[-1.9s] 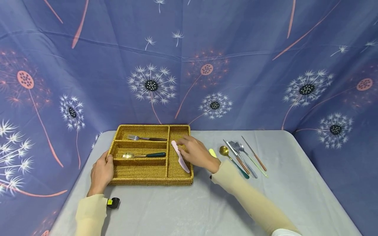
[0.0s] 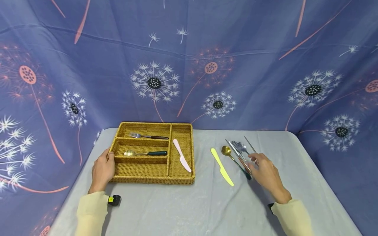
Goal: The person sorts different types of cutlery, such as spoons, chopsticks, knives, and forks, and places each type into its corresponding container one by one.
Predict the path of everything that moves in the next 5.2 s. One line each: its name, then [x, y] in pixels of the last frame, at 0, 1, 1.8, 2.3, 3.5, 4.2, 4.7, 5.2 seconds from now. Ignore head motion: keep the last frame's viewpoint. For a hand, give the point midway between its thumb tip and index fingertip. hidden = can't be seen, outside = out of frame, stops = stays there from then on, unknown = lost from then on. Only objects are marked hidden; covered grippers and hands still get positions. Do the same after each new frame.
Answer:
metal chopstick with brown handle: [256, 153] [257, 154] [257, 155] [261, 159] [264, 167] [245, 165] [224, 165] [194, 160]
right hand: [253, 161] [264, 159] [268, 164] [272, 170] [273, 176] [255, 175] [235, 173] [212, 170]

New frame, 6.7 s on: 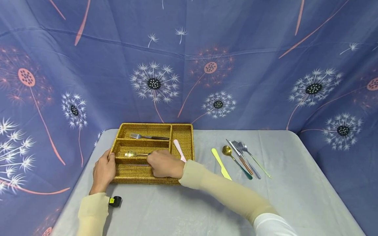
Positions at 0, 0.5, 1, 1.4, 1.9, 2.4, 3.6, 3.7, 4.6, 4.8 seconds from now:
metal chopstick with brown handle: [148, 165] [142, 169] stops
right hand: [160, 167] [156, 170] [157, 171] [162, 169] [186, 176] [211, 176] [257, 157] [258, 156] [261, 160] [261, 161]

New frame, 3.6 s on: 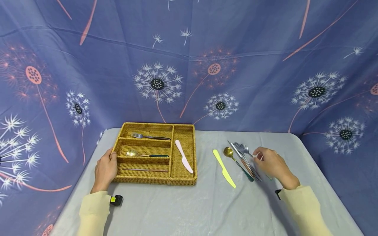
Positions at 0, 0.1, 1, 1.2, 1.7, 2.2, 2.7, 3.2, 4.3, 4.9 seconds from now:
silver spoon with pale green handle: [255, 159] [255, 159] [258, 162] [258, 162] [258, 162] [259, 163] [261, 166] [263, 169] [255, 165] [239, 164]
right hand: [258, 159] [260, 158] [262, 162] [262, 163] [262, 163] [262, 164] [265, 166] [266, 170] [261, 169] [244, 166]

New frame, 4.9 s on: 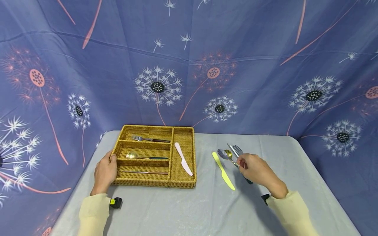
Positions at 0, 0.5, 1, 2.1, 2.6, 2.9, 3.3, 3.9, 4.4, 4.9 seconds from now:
silver spoon with pale green handle: [238, 165] [223, 157] [207, 151] [162, 151] [149, 153] stops
right hand: [243, 168] [229, 160] [212, 154] [171, 149] [153, 153] [147, 156] [148, 155] [156, 156] [188, 159] [221, 165]

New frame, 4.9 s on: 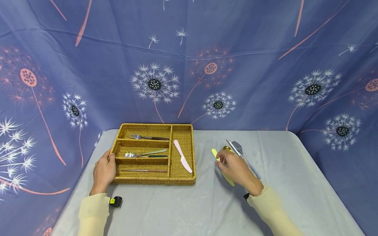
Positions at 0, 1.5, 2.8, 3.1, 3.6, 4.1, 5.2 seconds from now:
right hand: [220, 162] [251, 156] [251, 160] [251, 161] [253, 163] [256, 167] [249, 161]

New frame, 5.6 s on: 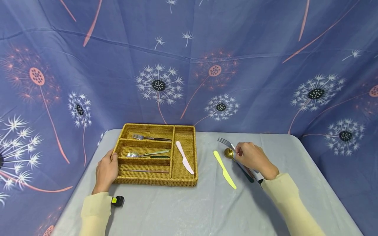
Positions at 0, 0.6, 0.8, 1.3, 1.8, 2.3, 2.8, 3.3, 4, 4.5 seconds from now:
all-silver fork: [239, 153] [216, 146] [206, 143] [186, 137] [171, 136] [157, 133] [148, 133] [149, 136] [151, 138] [151, 138]
right hand: [242, 156] [219, 149] [211, 146] [192, 137] [174, 135] [157, 134] [149, 136] [149, 138] [158, 138] [185, 141]

